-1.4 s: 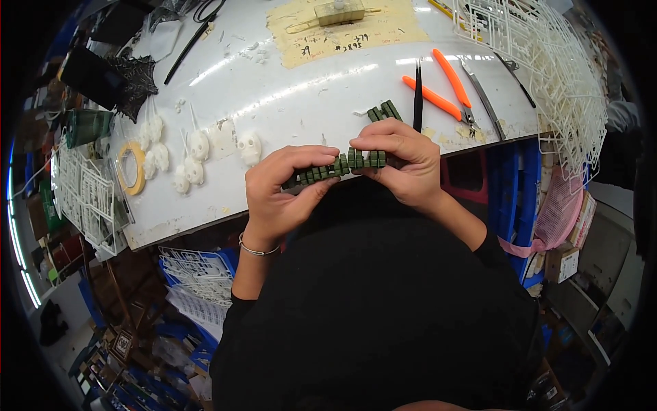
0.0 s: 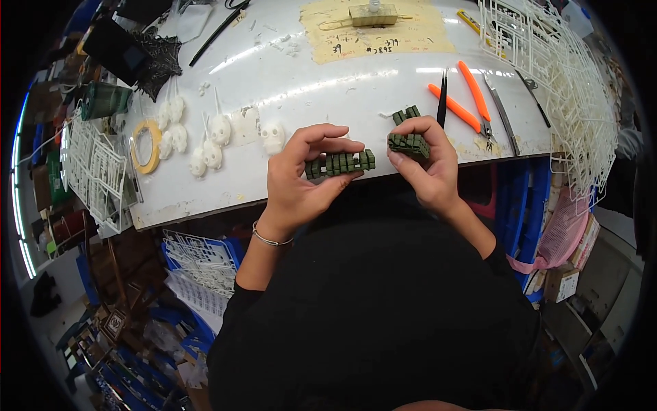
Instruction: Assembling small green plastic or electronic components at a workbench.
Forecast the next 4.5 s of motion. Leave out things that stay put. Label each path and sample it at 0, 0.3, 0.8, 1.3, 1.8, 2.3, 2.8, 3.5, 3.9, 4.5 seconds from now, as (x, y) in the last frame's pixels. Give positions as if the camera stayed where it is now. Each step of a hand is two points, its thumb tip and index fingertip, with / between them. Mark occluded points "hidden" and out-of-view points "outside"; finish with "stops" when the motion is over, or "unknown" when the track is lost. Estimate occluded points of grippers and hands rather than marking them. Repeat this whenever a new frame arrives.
bunch of green plastic parts: (339, 164) (335, 165) (333, 166) (318, 163) (325, 145) (333, 148) (350, 181) (350, 175) (348, 172) (342, 170)
bunch of green plastic parts: (409, 146) (392, 156) (392, 158) (389, 156) (402, 157) (411, 157) (416, 173) (423, 172) (421, 171) (424, 166)
left hand: (347, 178)/(340, 131) (347, 178)/(334, 126) (357, 184)/(340, 132) (353, 172)/(338, 138) (349, 161)/(325, 130) (348, 156)/(344, 131) (370, 171)/(379, 165) (376, 177)/(381, 157) (372, 174)/(377, 155) (374, 164)/(369, 138)
right hand: (391, 162)/(396, 137) (377, 169)/(385, 144) (375, 172)/(383, 151) (378, 170)/(385, 147) (395, 166)/(402, 148) (402, 166)/(413, 149) (403, 175)/(416, 166) (397, 178)/(396, 159) (398, 176)/(393, 157) (402, 166)/(401, 146)

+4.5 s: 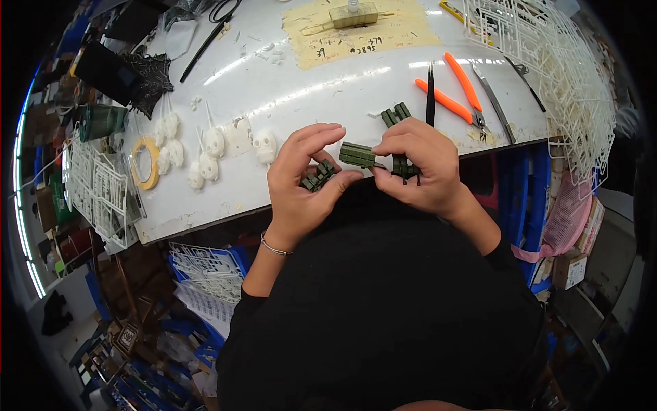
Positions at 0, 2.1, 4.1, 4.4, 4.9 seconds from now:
bunch of green plastic parts: (317, 176) (331, 170) (334, 175) (336, 175) (338, 163)
bunch of green plastic parts: (398, 164) (416, 168) (420, 178) (422, 180) (426, 161)
left hand: (349, 167)/(341, 142) (361, 171)/(353, 151) (364, 177)/(362, 156) (367, 179)/(364, 161) (359, 169)/(354, 147)
right hand: (377, 166)/(371, 147) (381, 176)/(383, 154) (386, 186)/(383, 168) (386, 189)/(387, 172) (387, 178)/(394, 140)

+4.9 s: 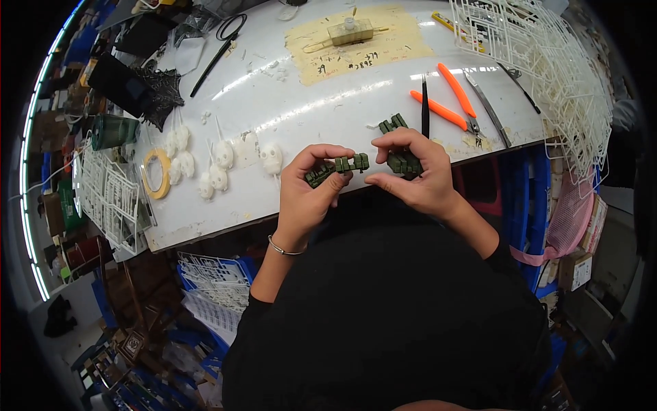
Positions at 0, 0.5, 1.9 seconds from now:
bunch of green plastic parts: (331, 169) (374, 252) (435, 354)
bunch of green plastic parts: (403, 163) (456, 254) hidden
left hand: (349, 173)/(344, 155) (385, 257)/(386, 236) (440, 357)/(446, 342)
right hand: (371, 179)/(374, 147) (425, 263)/(433, 242) unknown

